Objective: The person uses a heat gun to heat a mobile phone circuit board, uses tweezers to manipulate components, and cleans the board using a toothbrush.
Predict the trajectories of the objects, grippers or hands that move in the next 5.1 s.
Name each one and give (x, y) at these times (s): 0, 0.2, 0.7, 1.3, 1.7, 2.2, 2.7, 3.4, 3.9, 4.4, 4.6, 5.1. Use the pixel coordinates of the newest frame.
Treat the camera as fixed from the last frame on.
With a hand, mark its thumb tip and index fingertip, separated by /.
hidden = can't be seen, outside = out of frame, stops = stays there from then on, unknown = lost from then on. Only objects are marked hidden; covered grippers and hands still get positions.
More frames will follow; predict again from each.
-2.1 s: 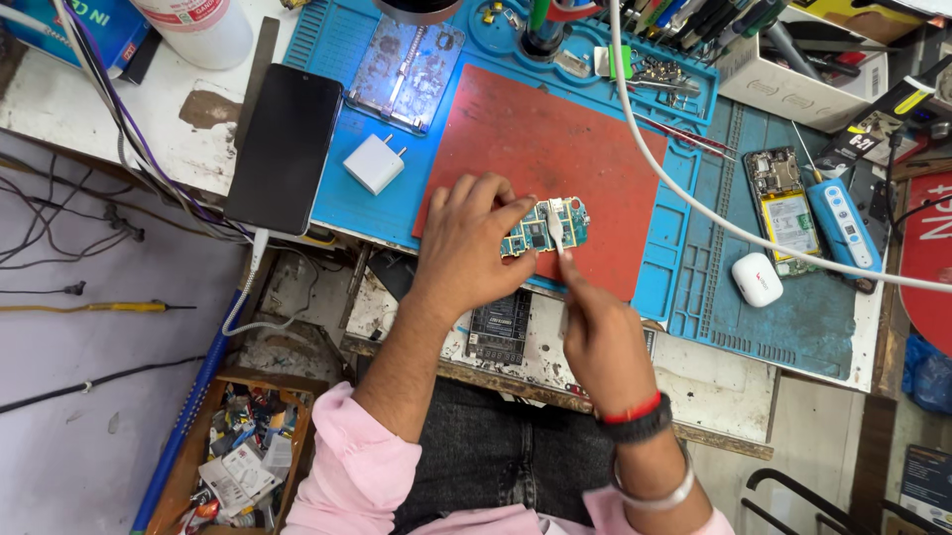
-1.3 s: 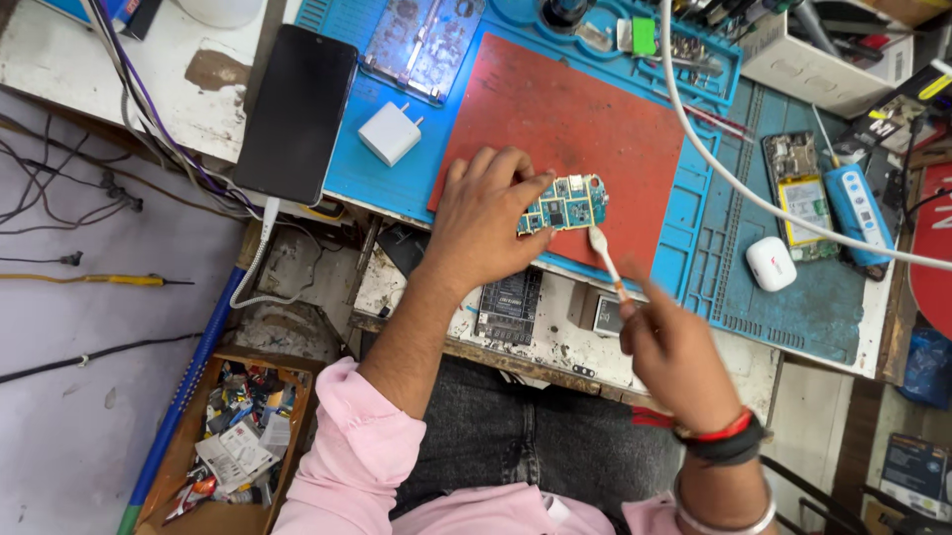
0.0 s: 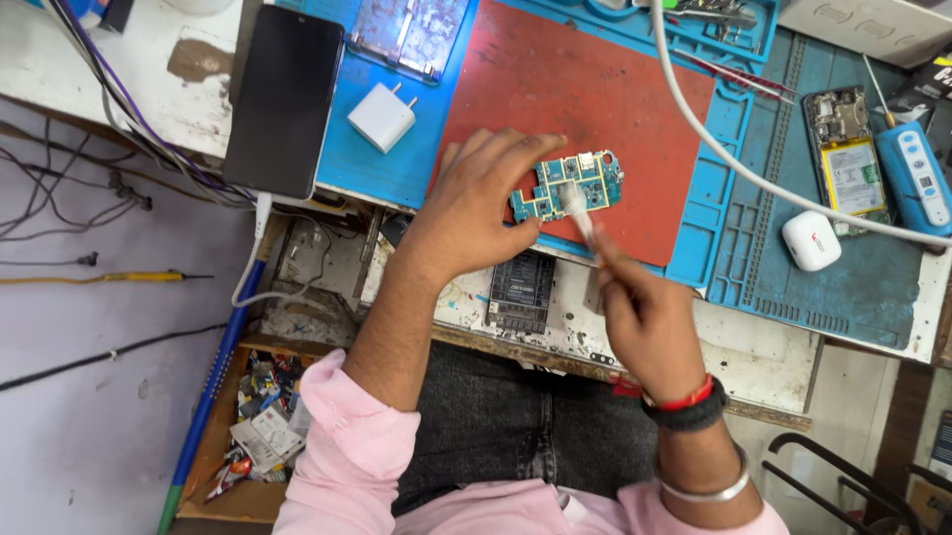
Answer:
white and orange toothbrush: (595, 250) (577, 259) (620, 267) (629, 288) (597, 288) (601, 282) (600, 293) (600, 247) (604, 270) (611, 290) (610, 262) (681, 317)
left hand: (535, 225)/(558, 135) (535, 227)/(559, 137) (538, 234)/(548, 156) (554, 237)/(551, 172) (557, 230)/(557, 175) (559, 231)/(546, 173) (561, 227)/(551, 164) (562, 224)/(554, 161) (559, 224)/(552, 161) (558, 223)/(548, 163) (558, 225)/(549, 164) (564, 243)/(556, 136)
right hand: (601, 279)/(592, 229) (600, 294)/(580, 239) (625, 306)/(607, 266) (625, 298)/(637, 245) (599, 288)/(596, 251) (604, 281)/(594, 245) (604, 287)/(593, 250) (605, 249)/(590, 217) (607, 273)/(591, 235) (616, 288)/(597, 251) (613, 269)/(595, 236) (681, 318)/(679, 276)

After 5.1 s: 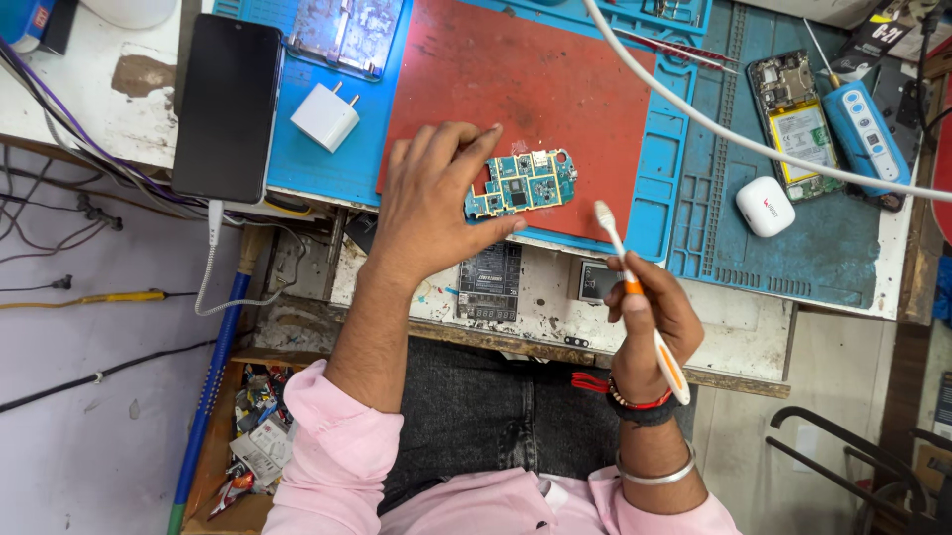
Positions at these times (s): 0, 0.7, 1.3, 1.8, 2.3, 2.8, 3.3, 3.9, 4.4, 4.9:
white and orange toothbrush: (637, 296) (575, 258) (613, 266) (559, 284) (573, 293) (570, 285) (569, 280) (565, 266) (683, 163) (660, 168)
left hand: (520, 234)/(498, 130) (534, 220)/(538, 139) (523, 221)/(532, 144) (518, 221)/(533, 155) (525, 222)/(531, 161) (526, 222)/(531, 164) (528, 217)/(536, 163) (524, 215)/(534, 161) (530, 227)/(532, 155) (533, 231)/(523, 153)
right hand: (635, 296)/(633, 256) (572, 252)/(568, 230) (610, 265)/(606, 242) (551, 269)/(556, 265) (559, 277)/(565, 275) (558, 272)/(565, 268) (561, 269)/(567, 262) (560, 267)/(565, 256) (688, 174)/(671, 148) (708, 67)/(708, 45)

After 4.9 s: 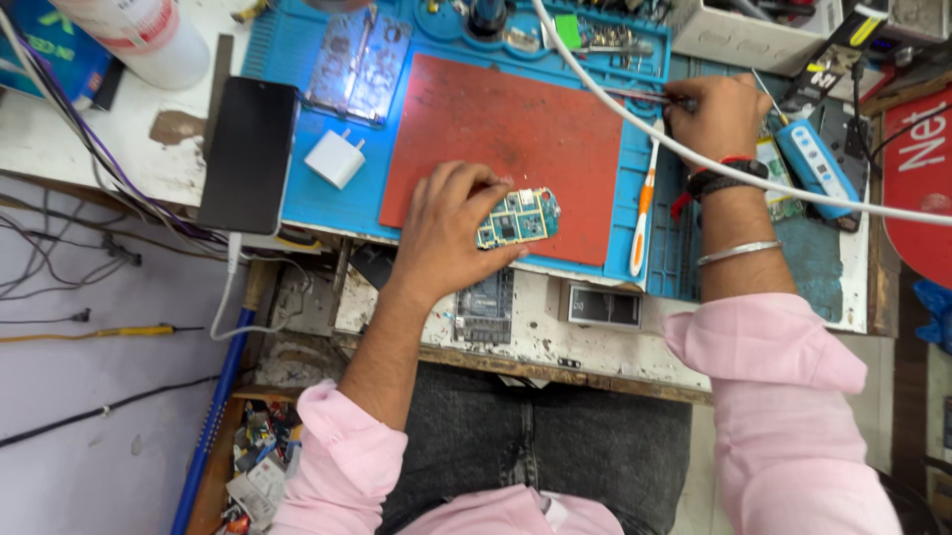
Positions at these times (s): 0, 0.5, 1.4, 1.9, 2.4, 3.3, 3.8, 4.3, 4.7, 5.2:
red tweezers: (649, 98) (695, 211) (582, 280) (562, 282) (576, 285) (570, 283) (555, 288) (578, 283) (566, 282) (569, 285)
left hand: (520, 258)/(508, 189) (515, 258)/(503, 191) (514, 251)/(503, 197) (514, 253)/(504, 201) (516, 254)/(504, 200) (518, 254)/(507, 185) (516, 251)/(501, 170) (520, 252)/(502, 191) stops
right hand: (672, 111)/(671, 92) (645, 195)/(644, 183) (555, 257)/(560, 251) (542, 259)/(547, 250) (550, 261)/(554, 252) (542, 259)/(547, 249) (531, 255)/(535, 247) (549, 253)/(552, 245) (538, 250)/(545, 246) (539, 254)/(546, 250)

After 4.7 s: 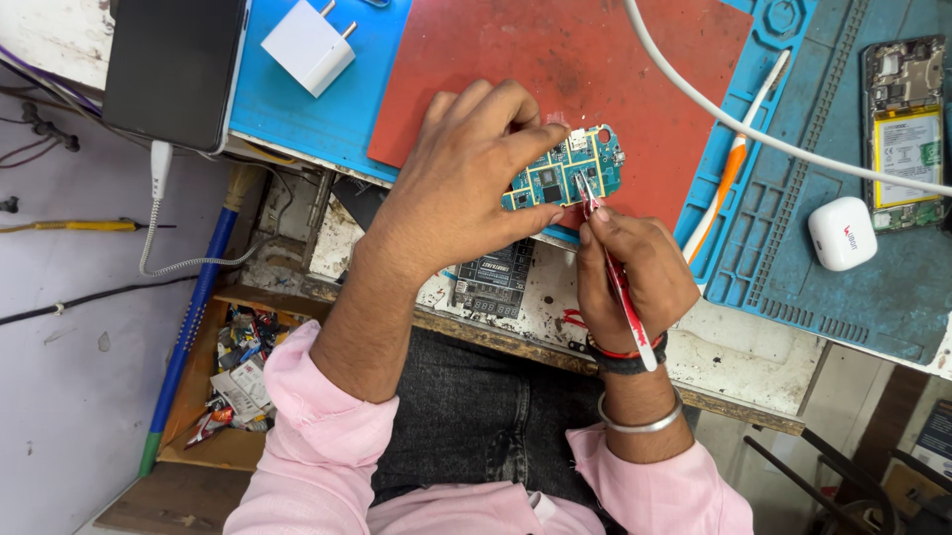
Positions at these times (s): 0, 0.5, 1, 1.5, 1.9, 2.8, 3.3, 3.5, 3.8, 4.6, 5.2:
left hand: (560, 220)/(560, 135) (557, 220)/(557, 138) (558, 217)/(557, 136) (555, 218)/(558, 136) (556, 222)/(557, 139) (555, 218)/(559, 107) (559, 217)/(569, 72) (558, 221)/(569, 78) (564, 213)/(551, 91) (542, 248)/(536, 164) (524, 204)/(529, 143)

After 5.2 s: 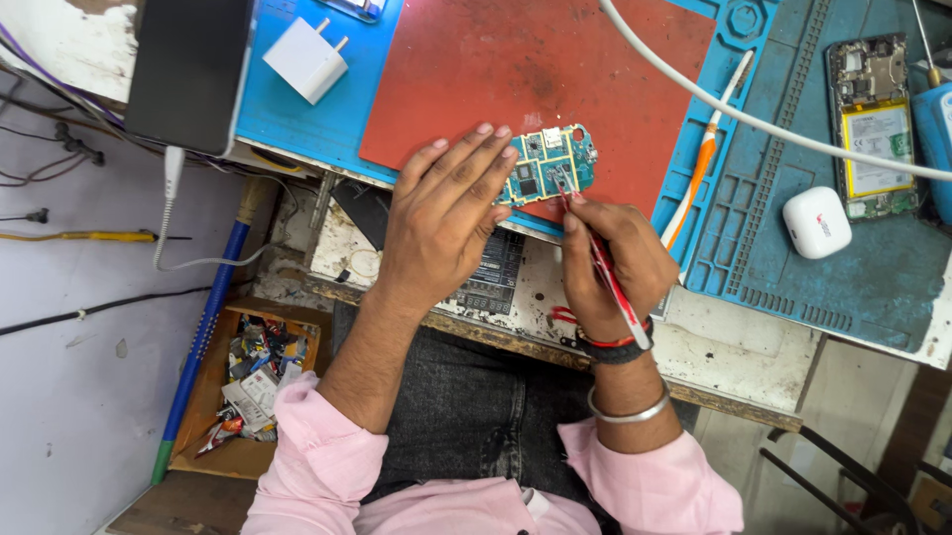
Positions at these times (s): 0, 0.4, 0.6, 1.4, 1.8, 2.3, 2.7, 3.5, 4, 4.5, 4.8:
white and orange toothbrush: (705, 155) (705, 155) (705, 155) (705, 155) (705, 155) (705, 155) (705, 155) (602, 288) (548, 267) (563, 273) (636, 284)
red tweezers: (602, 262) (607, 266) (606, 269) (925, 49) outside outside outside hidden hidden hidden hidden
left hand: (510, 205)/(514, 149) (509, 202)/(513, 145) (509, 202)/(513, 144) (520, 220)/(503, 130) (524, 230)/(493, 120) unknown
right hand: (574, 213)/(580, 206) (576, 214)/(581, 205) (577, 214)/(582, 204) (865, 33)/outside outside outside outside (612, 304)/(623, 253) (573, 284)/(562, 243) (578, 292)/(570, 251) (640, 317)/(640, 273)

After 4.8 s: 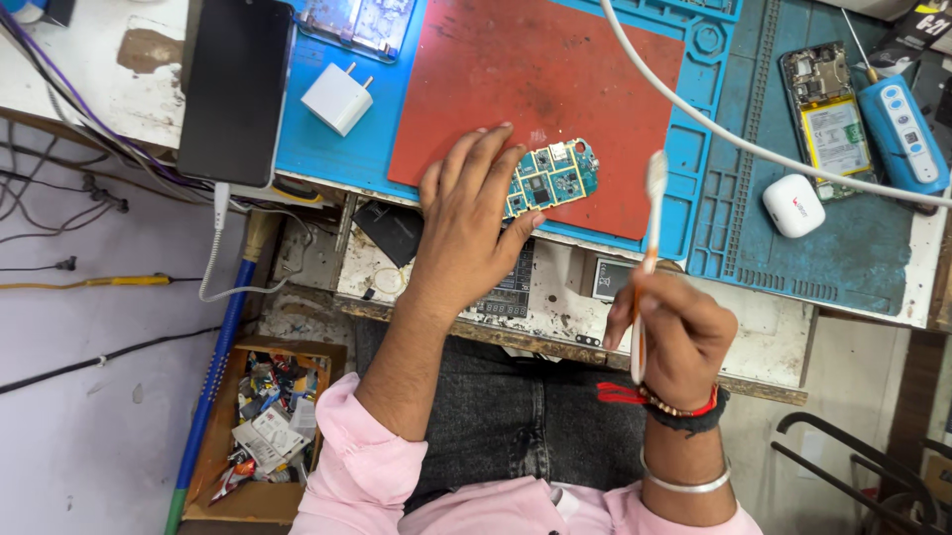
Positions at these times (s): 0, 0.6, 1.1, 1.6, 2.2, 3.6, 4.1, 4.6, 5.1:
green phone circuit board: (546, 178) (549, 196) (547, 202) (552, 201) (548, 199) (546, 205) (548, 205) (542, 199) (538, 195)
white and orange toothbrush: (647, 267) (595, 293) (585, 305) (595, 304) (596, 285) (608, 274) (607, 267) (609, 266) (629, 268)
left hand: (538, 218)/(516, 148) (540, 241)/(529, 165) (544, 256)/(529, 173) (546, 239)/(521, 173) (554, 239)/(511, 193) (543, 244)/(527, 186) (548, 243)/(535, 178) (543, 236)/(524, 172) (542, 234)/(520, 170)
right hand: (652, 298)/(647, 260) (588, 290)/(601, 253) (578, 296)/(578, 269) (604, 298)/(584, 269) (599, 281)/(578, 253) (603, 254)/(579, 232) (608, 253)/(584, 228) (609, 255)/(586, 231) (628, 255)/(600, 232)

